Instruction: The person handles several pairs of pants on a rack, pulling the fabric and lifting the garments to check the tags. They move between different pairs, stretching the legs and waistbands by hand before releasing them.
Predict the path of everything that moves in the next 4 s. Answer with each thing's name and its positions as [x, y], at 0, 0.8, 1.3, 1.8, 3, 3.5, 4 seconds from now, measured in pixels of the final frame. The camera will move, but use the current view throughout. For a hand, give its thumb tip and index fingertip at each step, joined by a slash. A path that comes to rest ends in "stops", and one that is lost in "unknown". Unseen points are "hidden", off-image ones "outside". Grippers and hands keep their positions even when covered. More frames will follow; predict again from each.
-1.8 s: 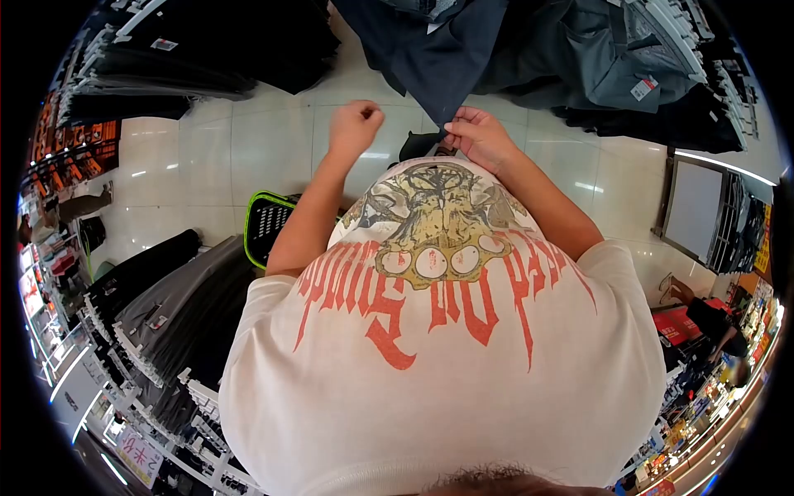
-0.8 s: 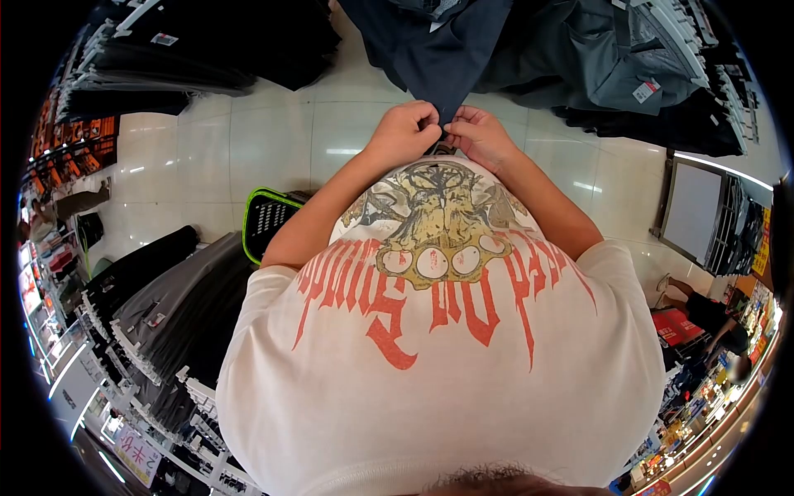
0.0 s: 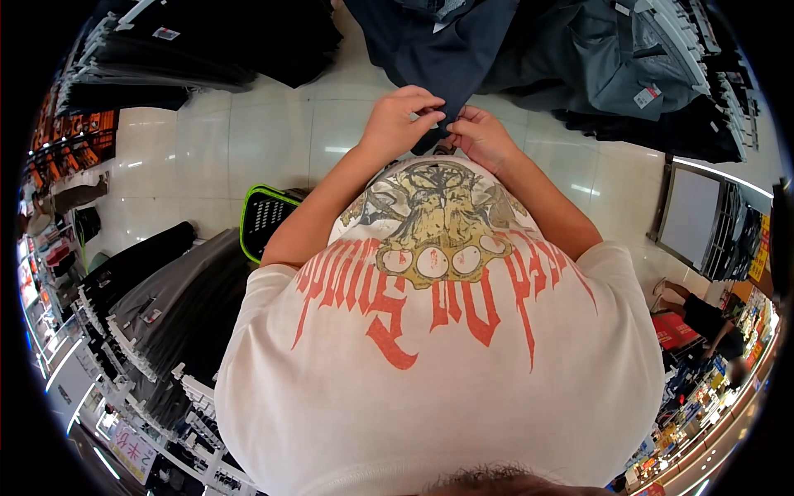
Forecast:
navy blue pants: [437, 50] [436, 53] [436, 51] [435, 50] [421, 13] [419, 20] [412, 29]
left hand: [440, 115]/[442, 104] [379, 83]/[378, 82] [443, 112]/[441, 104] [353, 87]/[350, 98] [350, 11]/outside [338, 1]/outside outside
right hand: [449, 125]/[445, 115] [451, 114]/[449, 124] [448, 116]/[445, 124] [456, 111]/[452, 120] [486, 24]/[490, 17] [489, 38]/[491, 40] [459, 85]/[461, 87]

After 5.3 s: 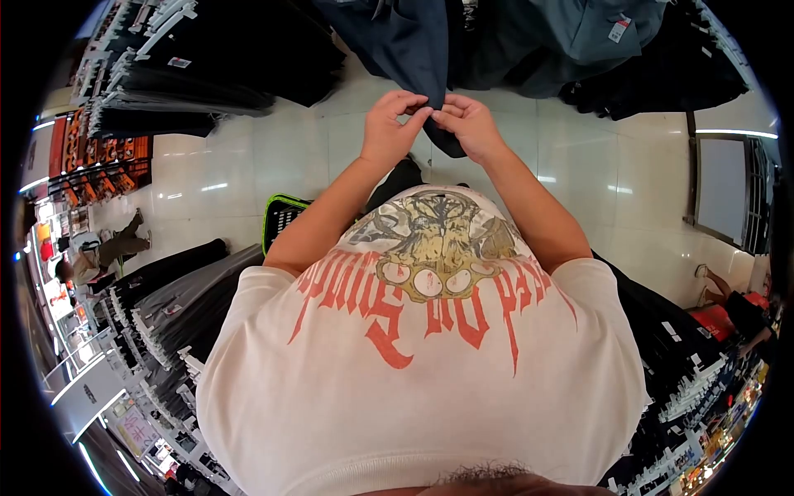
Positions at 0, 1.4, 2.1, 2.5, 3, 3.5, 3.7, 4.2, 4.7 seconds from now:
navy blue pants: [399, 40] [407, 38] [408, 40] [412, 41] [415, 40] [408, 24] [403, 18] [392, 1] [392, 1]
left hand: [427, 110]/[423, 99] [439, 108]/[434, 103] [407, 101]/[422, 104] [421, 116]/[432, 123] [431, 118]/[440, 125] [370, 175]/[371, 181] [357, 202]/[354, 211] [339, 138]/[337, 146] [407, 86]/[402, 90]
right hand: [436, 111]/[433, 99] [446, 115]/[446, 101] [453, 113]/[443, 98] [459, 102]/[451, 95] [478, 88]/[465, 94] [484, 56]/[488, 55] [486, 50]/[488, 52] [495, 173]/[499, 182] [496, 165]/[498, 170]

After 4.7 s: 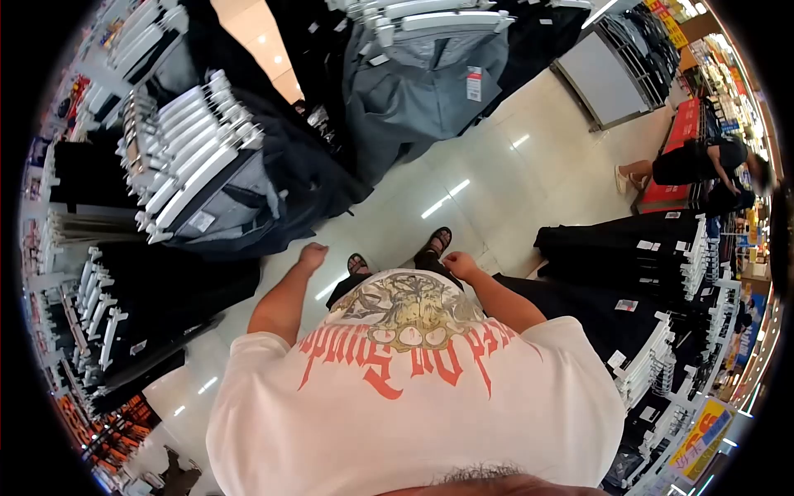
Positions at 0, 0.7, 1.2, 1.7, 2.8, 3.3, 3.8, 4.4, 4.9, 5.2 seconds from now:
gray pants with price tag: [419, 97] [419, 97] [423, 88] [426, 88] [457, 85] [447, 87] [439, 87] [438, 87] [451, 67] [458, 58]
left hand: [328, 247]/[325, 251] [392, 199]/[387, 198] [490, 72]/[475, 47] [486, 80]/[471, 78] [523, 113]/[517, 90] [441, 120]/[435, 111] [393, 87]/[388, 82] [400, 91]/[389, 80] [499, 68]/[486, 49] [516, 61]/[505, 47]
right hand: [441, 262]/[444, 262] [516, 231]/[519, 229] [512, 197]/[515, 194] [481, 153]/[478, 153] [529, 76]/[524, 75] [518, 65]/[513, 57] [506, 44]/[507, 39] [503, 50]/[509, 45] [509, 56]/[504, 44] [525, 54]/[509, 32]

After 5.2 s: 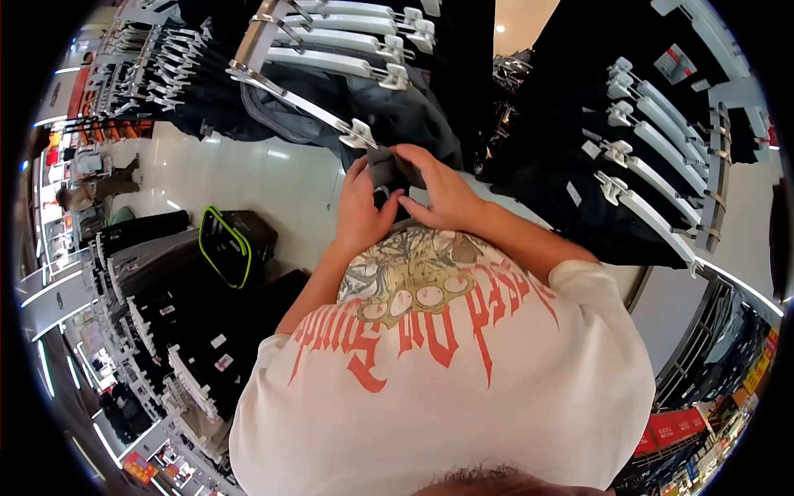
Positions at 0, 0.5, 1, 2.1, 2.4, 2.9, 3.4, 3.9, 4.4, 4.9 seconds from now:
gray pants with price tag: [329, 134] [329, 141] [331, 151] [308, 143] [300, 145] [302, 156] stops
gray pants: [391, 109] [391, 109] [391, 109] [358, 118] [326, 114] [344, 144] [344, 149] [341, 121] stops
dark gray pants: [416, 87] [416, 87] [416, 87] [416, 87] [416, 87] [380, 122] [385, 129] [398, 142] [395, 138] [392, 145]
black pants: hidden hidden hidden hidden hidden [463, 90] [463, 90] [431, 98] [432, 108] [444, 105]
left hand: [397, 191]/[390, 165] [390, 207]/[387, 189] [350, 220]/[349, 215] [377, 230]/[385, 221] [419, 163]/[409, 128] [418, 135]/[381, 121] [407, 140]/[393, 129] [405, 156]/[388, 139] [395, 167]/[405, 150] [387, 172]/[394, 157]
right hand: [403, 197]/[398, 153] [406, 188]/[398, 148] [410, 165]/[433, 123] [371, 197]/[364, 183] [392, 189]/[389, 169] [409, 153]/[409, 145] [443, 112]/[462, 92] [459, 67]/[464, 66] [454, 104]/[456, 97] [477, 66]/[473, 69]

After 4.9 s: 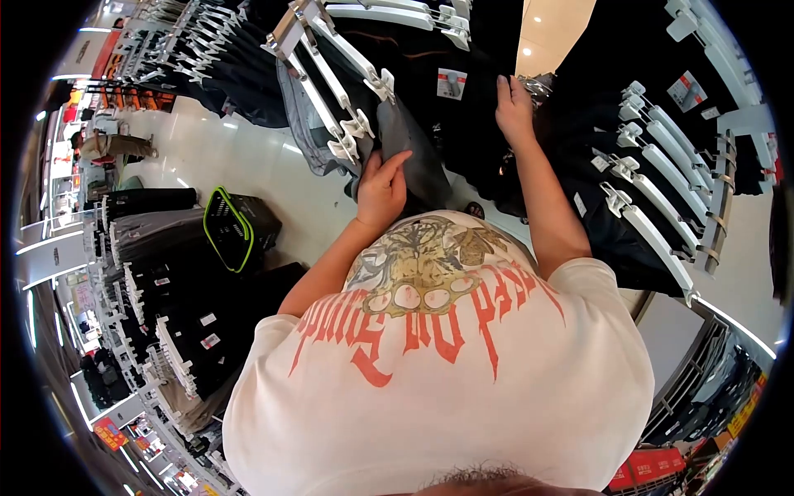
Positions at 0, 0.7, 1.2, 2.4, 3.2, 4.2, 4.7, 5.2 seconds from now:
gray pants with price tag: [316, 139] [297, 148] [297, 153] [332, 117] [399, 174] stops
gray pants: [357, 112] [358, 141] [359, 147] [364, 150] hidden hidden hidden hidden
dark gray pants: [407, 143] [373, 133] [368, 141] [393, 153] hidden hidden hidden hidden
black pants: [462, 109] [433, 127] [433, 139] [450, 164] [434, 247] [383, 285] [428, 316] [479, 375]
left hand: [399, 168]/[408, 153] [397, 152]/[399, 162] [386, 152]/[396, 172] [418, 176]/[395, 164] [445, 241]/[469, 236] [375, 296]/[391, 287] [424, 319]/[434, 317] [462, 367]/[470, 353]
right hand: [498, 77]/[494, 81] [417, 191]/[400, 177] [419, 202]/[417, 185] [506, 166]/[502, 171] [485, 246]/[489, 232] [417, 308]/[422, 289] [461, 316]/[454, 308] [482, 364]/[473, 348]

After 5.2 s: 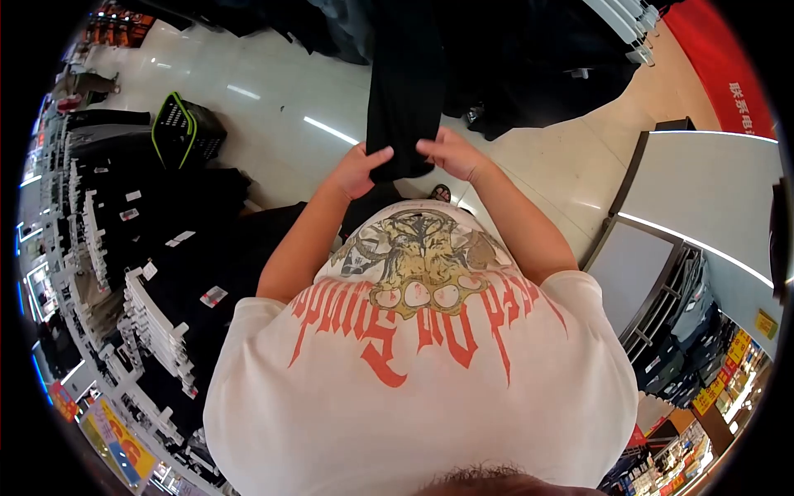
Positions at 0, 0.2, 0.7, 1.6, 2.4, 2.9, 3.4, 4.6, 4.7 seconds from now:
black pants: [407, 81] [408, 99] [409, 101] [418, 103] [434, 118] stops
left hand: [390, 148]/[401, 140] [394, 184]/[402, 172] [386, 170]/[391, 165] [384, 160]/[388, 139] [393, 185]/[394, 154] [408, 193]/[415, 180] [414, 170]/[414, 182] [379, 179]/[383, 163] [379, 182]/[384, 164]
right hand: [416, 143]/[406, 134] [418, 175]/[412, 174] [422, 165]/[413, 164] [432, 136]/[418, 138] [443, 153]/[446, 150] [449, 183]/[440, 189] [429, 180]/[430, 167] [474, 169]/[469, 161] [472, 169]/[466, 160]

